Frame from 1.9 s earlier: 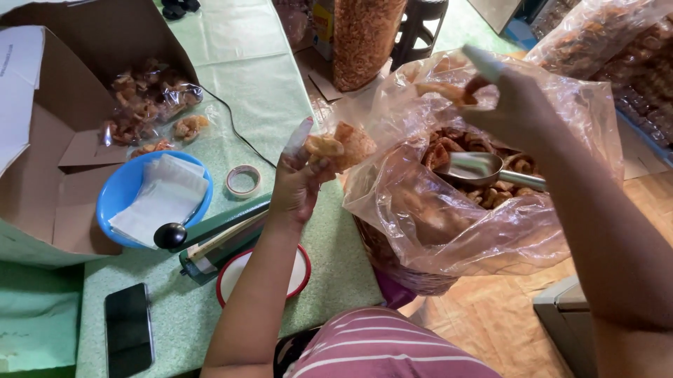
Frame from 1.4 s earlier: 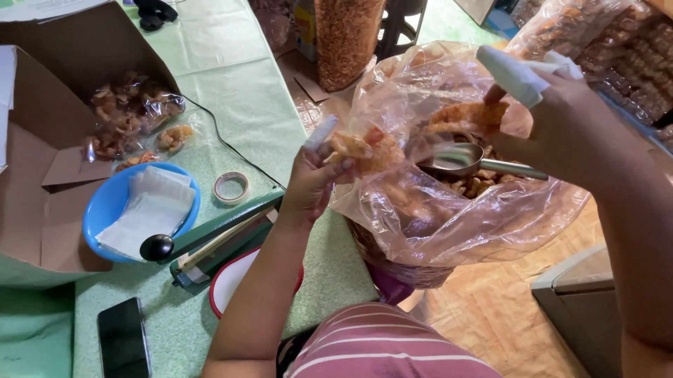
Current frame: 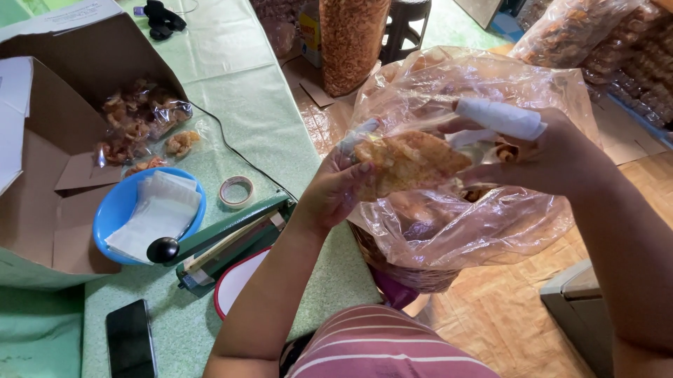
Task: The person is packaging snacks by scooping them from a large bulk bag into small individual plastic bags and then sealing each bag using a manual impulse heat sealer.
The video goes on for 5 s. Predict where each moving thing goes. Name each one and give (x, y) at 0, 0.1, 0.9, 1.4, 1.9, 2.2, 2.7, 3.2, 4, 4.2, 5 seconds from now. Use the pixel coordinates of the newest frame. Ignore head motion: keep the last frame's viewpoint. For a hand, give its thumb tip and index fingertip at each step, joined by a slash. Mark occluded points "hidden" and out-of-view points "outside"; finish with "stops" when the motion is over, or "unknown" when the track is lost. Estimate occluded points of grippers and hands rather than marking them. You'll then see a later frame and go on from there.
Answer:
small clear bag of snacks: (410, 160) (408, 162) (384, 148) (374, 139) (314, 155) (305, 161) (299, 163) (289, 167) (315, 167) (327, 168) (288, 205)
small curled pork rind: hidden hidden hidden hidden hidden hidden hidden hidden (420, 145) (437, 109) (315, 187)
left hand: (372, 166)/(377, 126) (368, 165)/(379, 131) (364, 165)/(349, 115) (352, 159)/(355, 135) (299, 163)/(302, 132) (291, 169)/(295, 143) (281, 168)/(284, 143) (274, 171)/(274, 147) (301, 176)/(292, 140) (311, 178)/(302, 139) (242, 228)/(277, 178)
right hand: (472, 183)/(457, 112) (475, 183)/(450, 125) (418, 134)/(426, 107) (440, 129)/(438, 120) (436, 161)/(420, 155) (426, 154)/(422, 146) (420, 148)/(417, 142) (414, 153)/(415, 144) (412, 148)/(418, 141) (435, 127)/(436, 106) (351, 195)/(345, 181)

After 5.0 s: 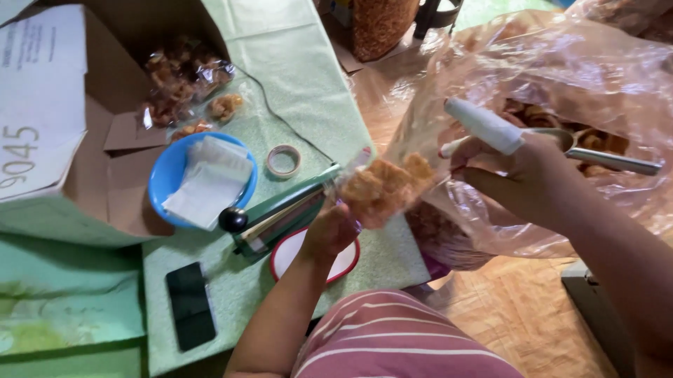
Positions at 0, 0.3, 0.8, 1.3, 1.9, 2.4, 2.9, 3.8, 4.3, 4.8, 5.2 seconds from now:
small clear bag of snacks: (385, 185) (374, 241) (330, 231) (309, 230) (305, 233) (300, 240) (233, 270) (318, 237) (316, 239) (306, 234) (305, 233)
green impulse heat sealer: (284, 212) (284, 212) (284, 212) (284, 212) (284, 212) (284, 212) (284, 212) (284, 212) (284, 212) (276, 197) (274, 195)
left hand: (345, 208)/(367, 154) (321, 278)/(350, 205) (328, 252)/(304, 199) (318, 253)/(293, 208) (299, 222)/(292, 210) (300, 228)/(288, 209) (222, 271)/(206, 262) (271, 216)/(273, 204) (267, 217)/(267, 200) (243, 176)/(244, 200) (236, 173)/(242, 202)
right hand: (465, 179)/(458, 164) (410, 209)/(399, 189) (349, 240)/(339, 203) (327, 228)/(320, 211) (306, 219)/(308, 202) (304, 223)/(301, 212) (232, 250)/(229, 251) (283, 196)/(292, 190) (288, 193)/(295, 191) (279, 188)/(290, 188) (277, 189)/(290, 189)

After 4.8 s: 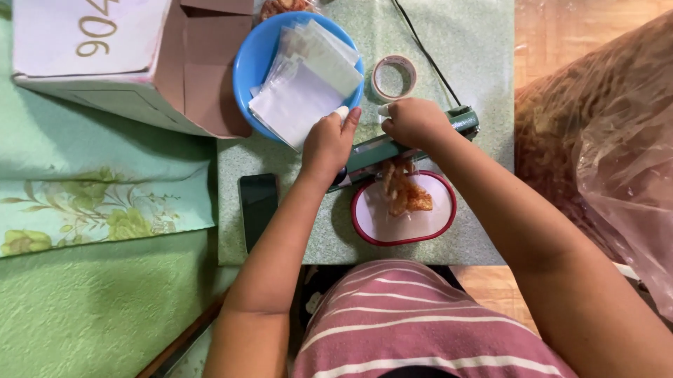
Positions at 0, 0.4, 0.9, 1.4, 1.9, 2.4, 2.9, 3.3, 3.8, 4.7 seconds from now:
small clear bag of snacks: (405, 192) (405, 192) (404, 192) (406, 197) (406, 197) (402, 205) (428, 207) outside stops
green impulse heat sealer: (394, 149) (393, 147) (394, 144) (397, 162) (383, 189) stops
empty clear plastic bag: hidden hidden hidden hidden hidden hidden hidden hidden (288, 114) (366, 271)
left hand: (360, 109)/(345, 132) (354, 104)/(344, 136) (354, 103)/(344, 138) (365, 115)/(348, 140) (330, 179)/(340, 183) (401, 211)/(384, 182) (302, 181)/(292, 166) (291, 154)/(296, 143) (288, 144)/(288, 150) (412, 260)/(409, 240)
right hand: (387, 125)/(396, 126) (385, 126)/(396, 128) (385, 126)/(398, 128) (387, 115)/(397, 113) (439, 183)/(445, 174) (408, 223)/(416, 179) (447, 204)/(436, 181) (392, 104)/(384, 78) (463, 161)/(461, 135) (438, 243)/(476, 158)

